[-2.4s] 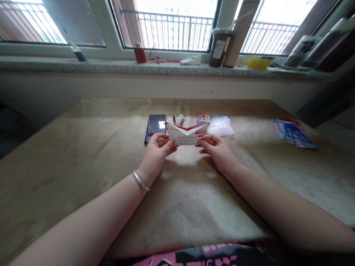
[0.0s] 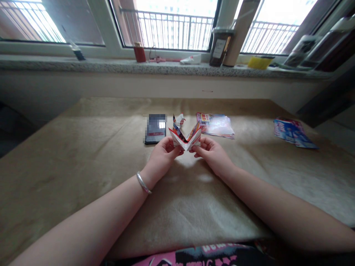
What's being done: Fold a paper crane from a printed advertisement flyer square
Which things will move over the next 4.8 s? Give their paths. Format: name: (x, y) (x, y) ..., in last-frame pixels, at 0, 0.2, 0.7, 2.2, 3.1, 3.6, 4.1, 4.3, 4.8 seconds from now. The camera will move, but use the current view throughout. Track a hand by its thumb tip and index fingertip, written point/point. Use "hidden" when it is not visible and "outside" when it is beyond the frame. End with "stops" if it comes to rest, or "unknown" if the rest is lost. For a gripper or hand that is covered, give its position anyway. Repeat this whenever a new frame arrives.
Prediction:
partly folded white and red flyer square: (186, 142) (186, 142) (187, 141) (186, 142) (187, 145) (187, 148) (188, 153) (188, 155) (188, 156)
left hand: (187, 147)/(182, 144) (187, 148)/(182, 145) (187, 147)/(185, 143) (188, 148)/(186, 148) (185, 144)/(182, 146) (187, 147)/(182, 147) (188, 151)/(184, 150) (189, 152)/(185, 152) (188, 154)/(186, 154)
right hand: (191, 146)/(195, 146) (191, 146)/(196, 147) (191, 148)/(192, 144) (190, 145)/(192, 148) (191, 146)/(191, 146) (190, 149)/(192, 148) (189, 153)/(192, 151) (190, 152)/(192, 151) (191, 155)/(191, 154)

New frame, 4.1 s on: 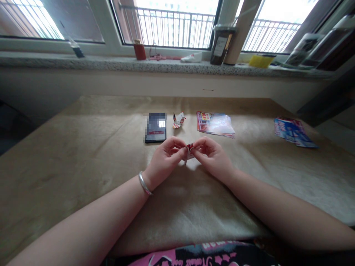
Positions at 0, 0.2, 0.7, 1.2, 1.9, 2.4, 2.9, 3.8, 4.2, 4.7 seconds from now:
partly folded white and red flyer square: (189, 152) (189, 154) (189, 155) (189, 155) (187, 151) (186, 143) (186, 142) (189, 142) stops
left hand: (189, 150)/(185, 149) (190, 151)/(186, 151) (189, 153)/(187, 153) (188, 154)/(188, 153) (186, 158)/(189, 154) (186, 151)/(188, 146) (185, 155)/(187, 144) (188, 156)/(189, 142) (186, 157)/(189, 143) (188, 151)/(189, 145)
right hand: (190, 152)/(193, 150) (191, 151)/(193, 150) (192, 154)/(192, 153) (190, 155)/(190, 154) (189, 157)/(187, 151) (187, 152)/(188, 147) (187, 155)/(188, 147) (190, 157)/(188, 143) stops

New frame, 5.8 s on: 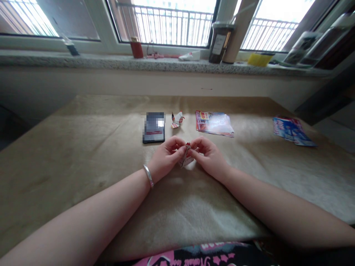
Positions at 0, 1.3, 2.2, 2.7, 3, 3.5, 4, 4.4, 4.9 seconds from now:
partly folded white and red flyer square: (186, 156) (188, 158) (190, 154) (186, 151) stops
left hand: (190, 150)/(185, 149) (187, 150)/(187, 150) (192, 156)/(191, 146) (187, 150)/(182, 147) (182, 151)/(185, 147) (182, 157)/(186, 158) (178, 163)/(189, 160) (177, 166)/(188, 161) (174, 171)/(188, 160)
right hand: (187, 152)/(190, 150) (188, 152)/(191, 152) (192, 145)/(196, 146) (188, 152)/(195, 144) (191, 152)/(189, 150) (188, 156)/(188, 154) (190, 161)/(186, 163) (191, 164)/(188, 165) (196, 161)/(190, 165)

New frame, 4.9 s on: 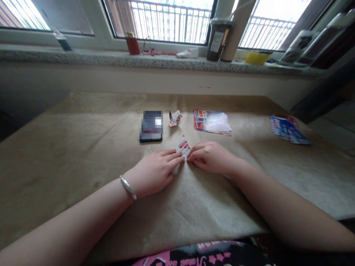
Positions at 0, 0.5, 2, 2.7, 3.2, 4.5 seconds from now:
partly folded white and red flyer square: (184, 148) (182, 148) (184, 150) (180, 151) (181, 157) (180, 159)
left hand: (172, 170)/(186, 159) (177, 169)/(184, 165) (183, 173)/(182, 150) (174, 167)/(179, 161) (173, 160)/(176, 158) (172, 156)/(176, 154)
right hand: (194, 160)/(188, 164) (191, 158)/(181, 157) (190, 155)/(188, 156) (188, 160)/(184, 150) (187, 162)/(185, 156) (189, 157)/(187, 155)

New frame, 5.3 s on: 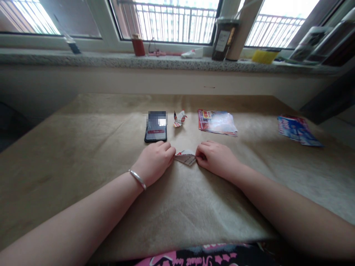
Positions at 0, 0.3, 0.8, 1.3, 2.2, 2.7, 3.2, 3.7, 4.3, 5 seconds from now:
left hand: (173, 155)/(170, 158) (174, 155)/(172, 157) (174, 156)/(177, 159) (174, 155)/(178, 156) (177, 154)/(180, 156) (176, 162)/(184, 157) (176, 165)/(189, 162) (179, 167)/(191, 163) (179, 165)/(187, 160) (181, 163)/(190, 160)
right hand: (199, 158)/(200, 159) (199, 158)/(199, 159) (197, 157)/(196, 157) (196, 164)/(190, 160) (194, 154)/(192, 155) (195, 157)/(192, 159) (201, 155)/(195, 158) (200, 147)/(194, 147) (200, 152)/(195, 152) (194, 156)/(185, 151)

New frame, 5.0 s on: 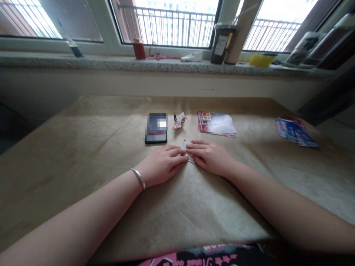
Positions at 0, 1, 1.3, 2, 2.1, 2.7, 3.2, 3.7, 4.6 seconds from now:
left hand: (181, 164)/(190, 160) (183, 169)/(191, 157) (183, 167)/(190, 158) (180, 162)/(185, 160) (179, 160)/(183, 158) (177, 167)/(191, 164) (180, 168)/(189, 163) (177, 165)/(186, 162) (182, 169)/(191, 164)
right hand: (194, 157)/(185, 152) (191, 153)/(183, 146) (194, 151)/(186, 146) (197, 153)/(188, 143) (196, 154)/(187, 145) (195, 155)/(187, 147) (193, 155)/(188, 146) (196, 154)/(188, 146) (195, 155)/(191, 143)

